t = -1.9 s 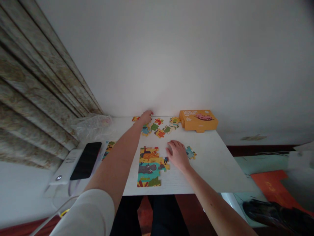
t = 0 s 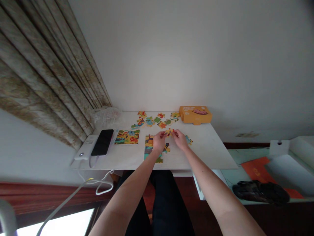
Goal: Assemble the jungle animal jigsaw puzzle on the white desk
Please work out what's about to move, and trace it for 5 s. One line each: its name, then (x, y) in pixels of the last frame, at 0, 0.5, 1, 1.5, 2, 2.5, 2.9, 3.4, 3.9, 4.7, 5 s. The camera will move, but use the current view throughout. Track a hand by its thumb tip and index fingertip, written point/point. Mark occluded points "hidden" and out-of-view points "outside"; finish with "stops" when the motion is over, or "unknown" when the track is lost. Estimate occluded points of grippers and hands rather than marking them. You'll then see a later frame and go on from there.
yellow-orange puzzle piece: (169, 132) (170, 133) (168, 135) (164, 138) stops
left hand: (164, 135)/(166, 133) (164, 156)/(165, 147) (163, 154)/(164, 147) (163, 154)/(164, 148) (163, 154)/(164, 148) (163, 154)/(163, 147) (152, 136)/(153, 131) (155, 131)/(157, 129) (154, 150)/(156, 142) (152, 149)/(155, 143) (147, 141)/(149, 137)
right hand: (171, 132)/(172, 134) (173, 131)/(173, 132) (167, 133)/(167, 132) (165, 140)/(162, 136) (165, 141)/(162, 137) (166, 147)/(162, 143) (167, 144)/(164, 142) (170, 144)/(168, 143) (186, 141)/(189, 138) stops

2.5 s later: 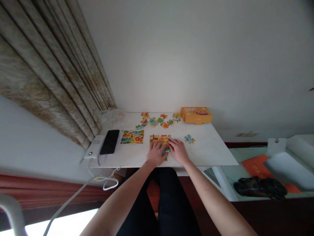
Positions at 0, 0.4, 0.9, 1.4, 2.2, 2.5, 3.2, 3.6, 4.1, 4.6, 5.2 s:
light blue puzzle piece with orange edge: (154, 122) (154, 122) (154, 122) (154, 122) (154, 122) (154, 122) (154, 122) (154, 123) (179, 143) (177, 138) (175, 137)
left hand: (167, 152)/(167, 146) (156, 135)/(157, 131) (158, 131)/(160, 129) (158, 149)/(159, 141) (157, 148)/(158, 142) (151, 140)/(153, 137) (155, 125)/(152, 121) (155, 126)/(153, 121) (176, 149)/(178, 144) (174, 150)/(172, 142) (172, 149)/(172, 142)
right hand: (169, 146)/(166, 142) (171, 143)/(168, 141) (173, 143)/(171, 142) (188, 139)/(191, 137) (188, 140)/(190, 136) (188, 140)/(189, 137) (187, 139)/(189, 137) (188, 139)/(189, 136) (183, 143)/(184, 138) (178, 138)/(177, 135) (176, 137)/(174, 135)

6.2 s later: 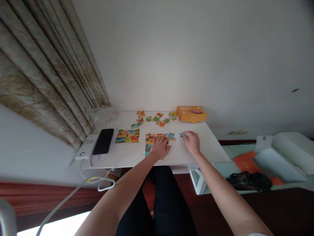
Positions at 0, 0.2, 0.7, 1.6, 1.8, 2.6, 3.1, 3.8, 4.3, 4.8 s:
blue and yellow puzzle piece: (183, 136) (183, 136) (182, 136) (177, 137) stops
left hand: (170, 146)/(169, 140) (170, 146)/(171, 139) (170, 146)/(171, 139) (170, 145)/(171, 140) (170, 146)/(171, 139) (170, 145)/(171, 139) (170, 146)/(171, 139) (138, 126)/(138, 121) (141, 124)/(139, 118) (138, 120)/(134, 117)
right hand: (184, 134)/(183, 132) (184, 140)/(186, 134) (182, 139)/(182, 134) (180, 141)/(174, 134) (180, 141)/(174, 136) (174, 144)/(173, 138) stops

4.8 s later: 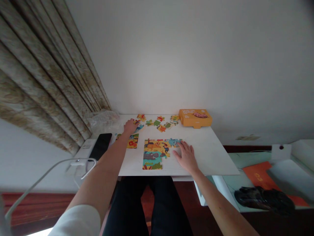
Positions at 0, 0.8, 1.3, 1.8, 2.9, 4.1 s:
teal-blue puzzle piece: (140, 127) (147, 128) (176, 145) (184, 145) (172, 136) (171, 137)
left hand: (138, 124)/(134, 121) (149, 130)/(149, 127) (175, 146)/(171, 146) (175, 153)/(174, 146) (175, 155)/(173, 146) (168, 146)/(168, 142)
right hand: (175, 150)/(176, 143) (175, 150)/(177, 143) (182, 148)/(182, 143) (185, 147)/(186, 143) (171, 135)/(171, 132) (179, 150)/(179, 144)

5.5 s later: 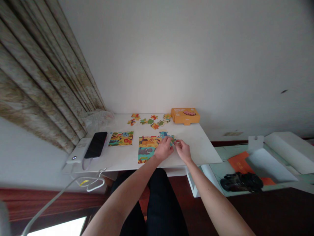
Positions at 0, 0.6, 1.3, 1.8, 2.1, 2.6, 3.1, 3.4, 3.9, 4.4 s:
green and blue puzzle piece: (173, 140) (179, 140) (178, 133) (170, 130) stops
left hand: (170, 147)/(174, 140) (174, 147)/(175, 141) (171, 146)/(170, 140) (171, 146)/(169, 140) (171, 146)/(169, 140) (170, 146)/(169, 140) (171, 146)/(170, 140) (169, 145)/(170, 140) (148, 132)/(150, 128) (145, 124)/(144, 118)
right hand: (174, 142)/(175, 143) (177, 141)/(179, 143) (179, 133)/(180, 130) (169, 131)/(169, 129) (169, 131)/(169, 129) (170, 132)/(169, 130) (172, 140)/(169, 136) stops

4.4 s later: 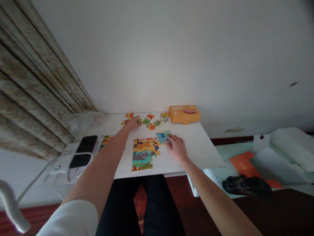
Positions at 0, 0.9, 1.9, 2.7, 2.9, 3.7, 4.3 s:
green puzzle piece: (139, 121) (147, 151) (157, 158) (154, 162) (154, 162) hidden hidden
left hand: (140, 124)/(140, 118) (147, 155)/(149, 149) (150, 170)/(151, 155) (141, 160)/(143, 154) stops
right hand: (167, 142)/(166, 138) (167, 142)/(167, 138) (158, 161)/(158, 155) (155, 164)/(153, 159) (154, 165)/(151, 159) (154, 166)/(149, 161) (154, 167)/(147, 161)

